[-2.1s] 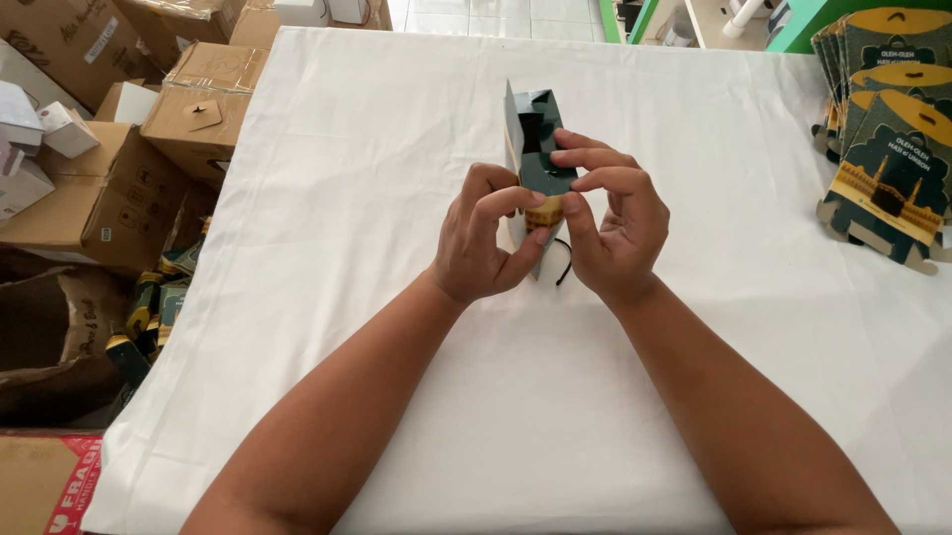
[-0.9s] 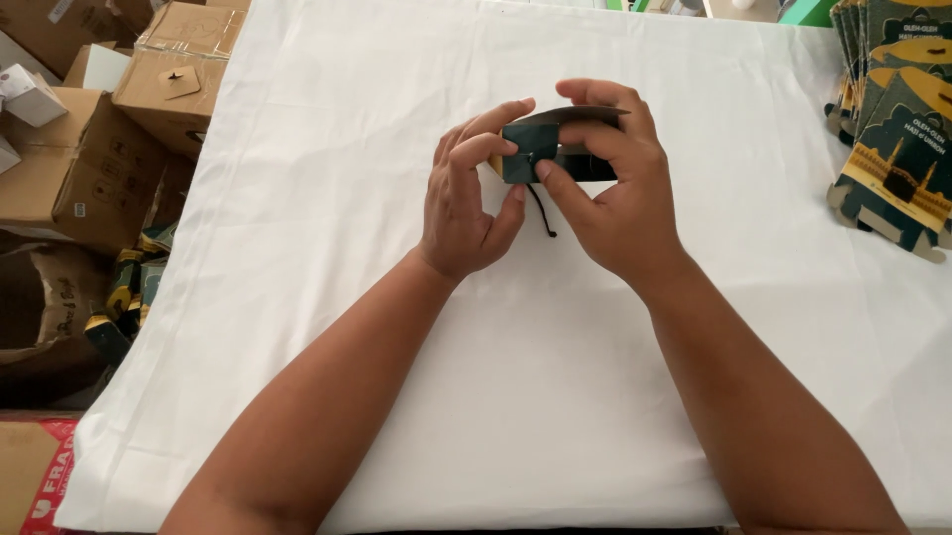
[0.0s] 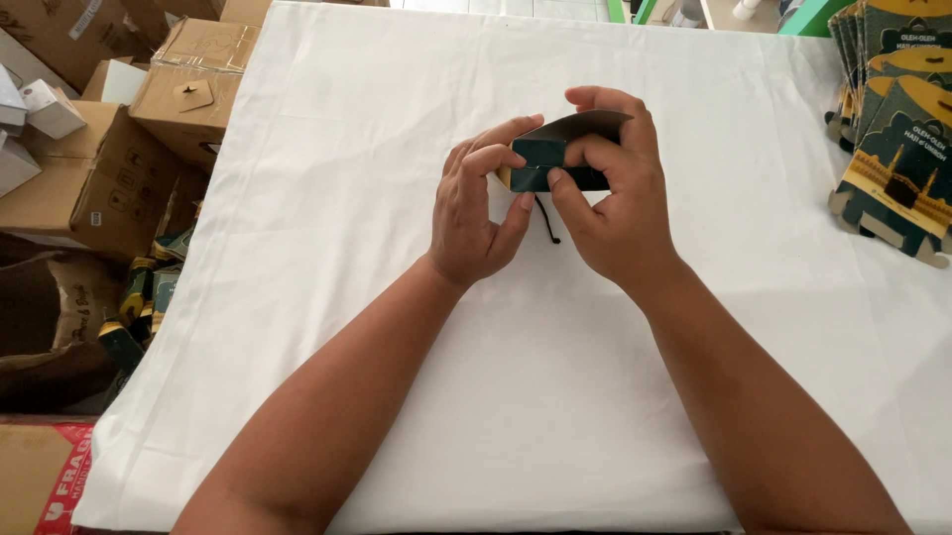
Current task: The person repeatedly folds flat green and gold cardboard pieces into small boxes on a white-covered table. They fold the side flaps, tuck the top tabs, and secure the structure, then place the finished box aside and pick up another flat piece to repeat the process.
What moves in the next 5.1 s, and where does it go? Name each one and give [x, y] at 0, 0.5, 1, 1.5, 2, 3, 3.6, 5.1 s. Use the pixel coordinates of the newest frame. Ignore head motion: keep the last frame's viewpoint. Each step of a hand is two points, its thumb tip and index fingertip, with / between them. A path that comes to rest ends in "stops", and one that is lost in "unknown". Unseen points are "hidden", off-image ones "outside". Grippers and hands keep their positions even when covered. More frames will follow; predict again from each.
green and gold cardboard box: [556, 158] [531, 168] [529, 155] [535, 161] [539, 165] [540, 148] [545, 163] [568, 208]
left hand: [527, 189]/[517, 167] [490, 168]/[509, 137] [491, 165]/[508, 118] [551, 182]/[550, 162] [555, 184]/[554, 168] [551, 160]/[543, 163] [506, 180]/[498, 151] [543, 280]/[549, 217]
right hand: [559, 171]/[564, 186] [543, 180]/[535, 142] [552, 164]/[549, 126] [557, 160]/[571, 168] [560, 164]/[562, 163] [561, 171]/[580, 150] [583, 187]/[605, 158] [612, 140]/[601, 147]

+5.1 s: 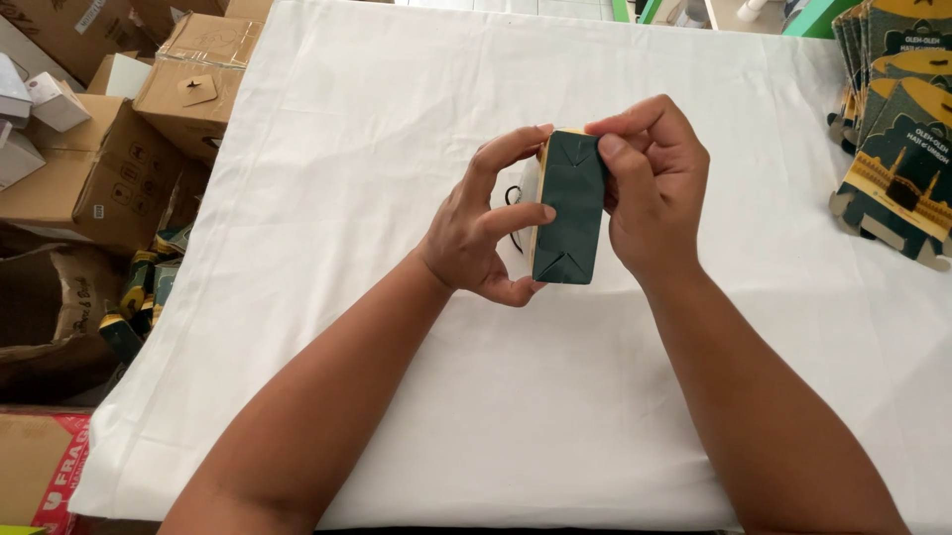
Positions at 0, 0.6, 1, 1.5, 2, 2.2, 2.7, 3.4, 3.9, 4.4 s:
green and gold cardboard box: [567, 205] [547, 158] [555, 167] [557, 164] [561, 170] [559, 169] [540, 127] [546, 150] [547, 156] [533, 72]
left hand: [541, 277]/[548, 213] [548, 218]/[531, 179] [556, 222]/[535, 181] [554, 220]/[532, 178] [560, 224]/[545, 189] [560, 222]/[542, 184] [532, 176]/[466, 103] [512, 189]/[523, 160] [515, 182]/[516, 160] [481, 145]/[434, 85]
right hand: [612, 138]/[601, 145] [564, 160]/[560, 123] [578, 150]/[603, 128] [582, 147]/[601, 124] [592, 141]/[603, 121] [574, 150]/[599, 113] [566, 166]/[599, 98] [575, 176]/[584, 166] [574, 173]/[588, 159] [522, 198]/[503, 189]

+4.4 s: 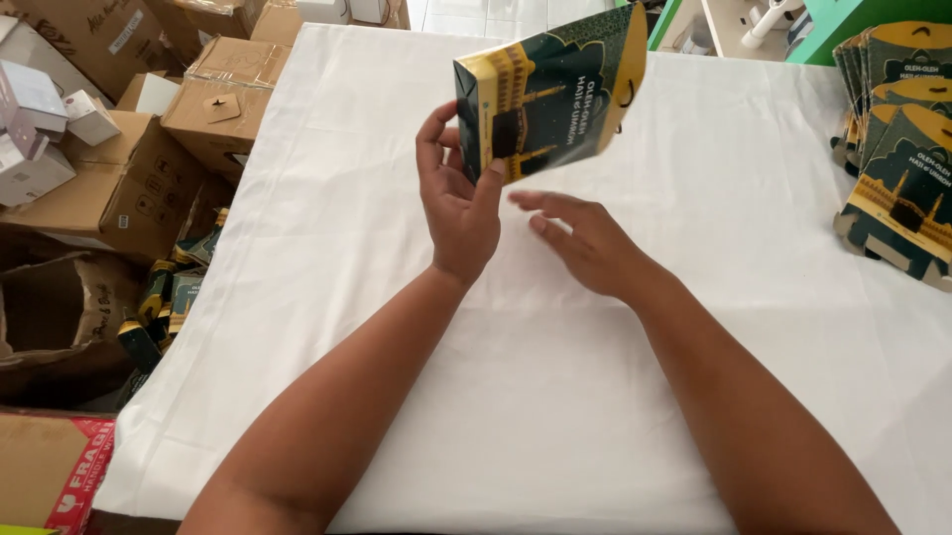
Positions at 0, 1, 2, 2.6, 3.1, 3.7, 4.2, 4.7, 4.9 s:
green and gold cardboard box: [547, 98] [567, 183] [571, 195] [570, 193] [558, 191] [565, 193] [562, 192] stops
left hand: [497, 165]/[454, 109] [576, 228]/[526, 122] [579, 234]/[544, 136] [578, 233]/[539, 135] [580, 230]/[507, 123] [535, 190]/[540, 166] [527, 172]/[513, 133] [489, 162]/[515, 189] [486, 158]/[507, 197]
right hand: [535, 215]/[517, 206] [670, 142]/[618, 157] [608, 136]/[603, 131] [615, 153]/[598, 159] [616, 162]/[615, 178] [605, 158]/[637, 133] [586, 165]/[593, 159] [630, 163]/[593, 177] [626, 168]/[591, 182]

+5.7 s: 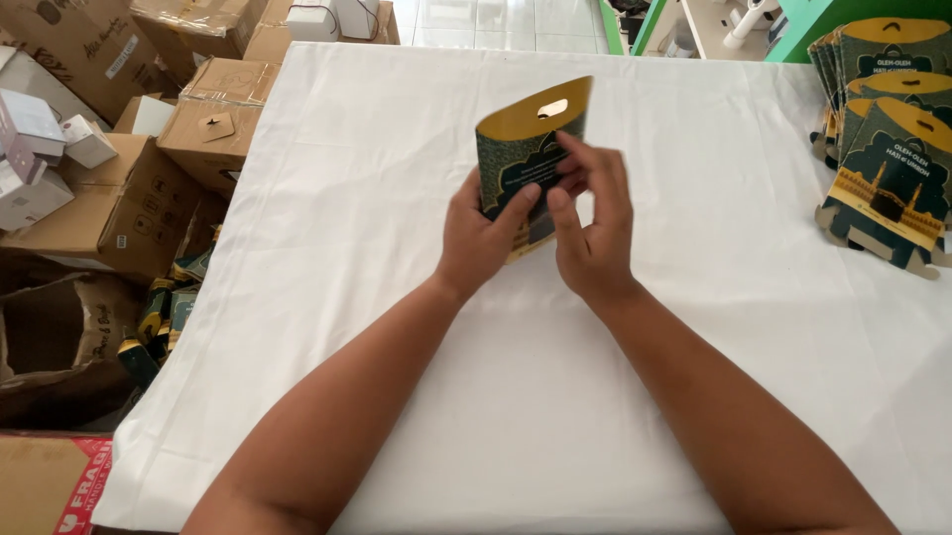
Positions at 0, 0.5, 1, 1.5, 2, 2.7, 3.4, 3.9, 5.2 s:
green and gold cardboard box: [531, 163] [546, 200] [540, 182] [543, 191] [534, 194] [536, 202] [541, 205] [530, 207] [546, 175]
left hand: [544, 189]/[523, 176] [534, 189]/[531, 171] [516, 177]/[510, 154] [507, 178]/[506, 166] [515, 177]/[521, 164] [530, 178]/[522, 184] [537, 209]/[503, 185] [544, 225]/[525, 179] [523, 182]/[455, 113]
right hand: [560, 189]/[576, 126] [575, 166]/[596, 135] [538, 194]/[618, 118] [614, 177]/[568, 153] [599, 170]/[548, 164] [551, 181]/[547, 178] [578, 147]/[580, 125] [561, 173]/[560, 180] [585, 158]/[565, 161]

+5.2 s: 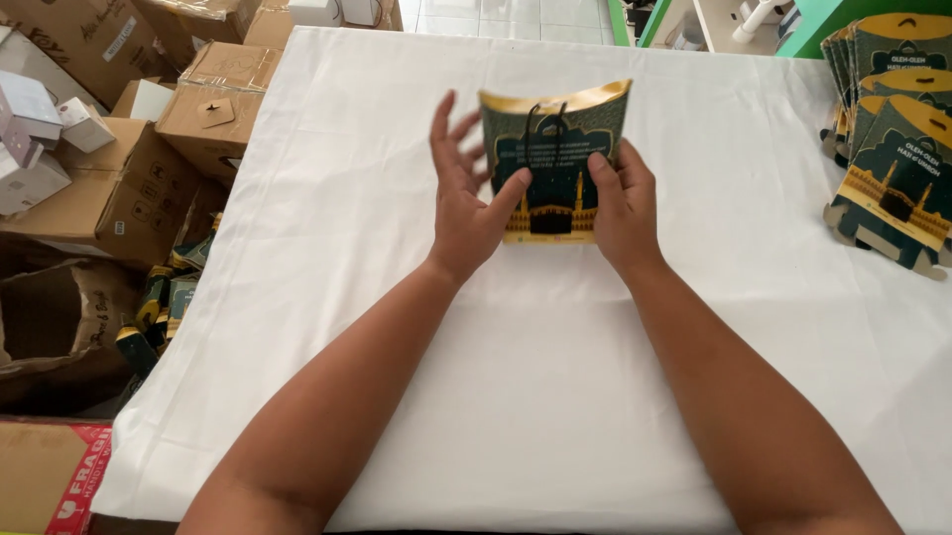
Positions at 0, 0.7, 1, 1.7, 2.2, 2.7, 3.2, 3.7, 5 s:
green and gold cardboard box: [553, 166] [542, 176] [557, 165] [75, 139] hidden hidden hidden hidden hidden
green and gold cardboard box: [898, 184] [898, 184] [898, 184] [898, 184] [898, 184] [898, 184] [942, 178] [907, 174] [428, 164]
left hand: [530, 173]/[463, 102] [524, 164]/[520, 144] [544, 205]/[507, 140] [58, 171]/[12, 141] [64, 187]/[58, 188] [492, 181]/[487, 155] [520, 206]/[517, 182] [523, 206]/[520, 180] [481, 175]/[461, 113]
right hand: [594, 150]/[573, 153] [576, 164]/[563, 155] [613, 157]/[592, 155] [621, 160]/[588, 176] [590, 162]/[568, 187] [511, 220]/[528, 240] [815, 134]/[845, 127] [906, 169]/[920, 178] [586, 197]/[573, 121]

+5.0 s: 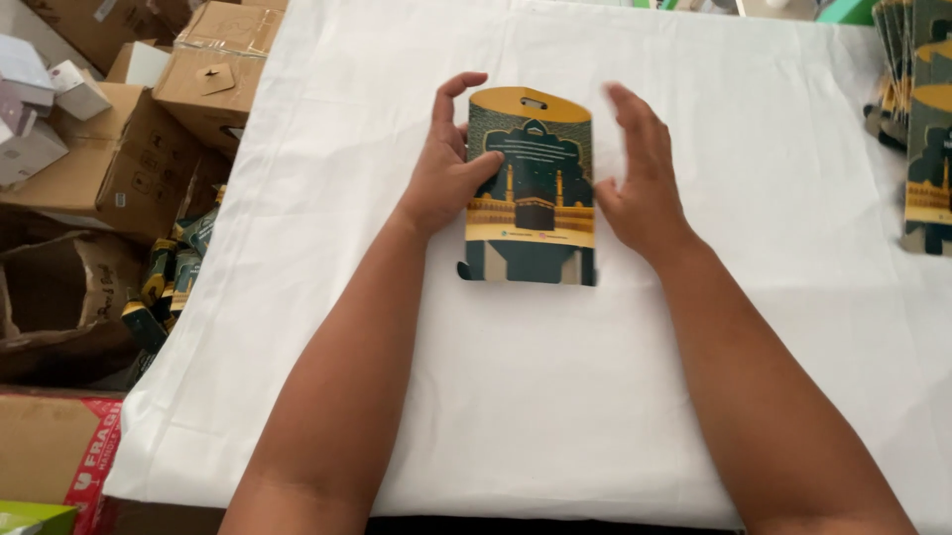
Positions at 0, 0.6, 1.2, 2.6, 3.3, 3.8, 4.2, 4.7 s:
green and gold cardboard box: [530, 184] [652, 134] [606, 119] [611, 139] [625, 180] [626, 182] [627, 206] [616, 238]
left hand: [505, 155]/[485, 86] [467, 126]/[481, 79] [519, 129]/[524, 103] [568, 160]/[544, 125] [556, 206]/[552, 84] [575, 199]/[518, 87] [578, 188]/[527, 94] [543, 170]/[549, 124]
right hand: [615, 180]/[607, 97] [616, 151]/[612, 149] [604, 139]/[596, 124] [604, 154]/[600, 123] [578, 202]/[567, 98] [586, 182]/[605, 107] [612, 147]/[668, 79] [602, 149]/[615, 109]

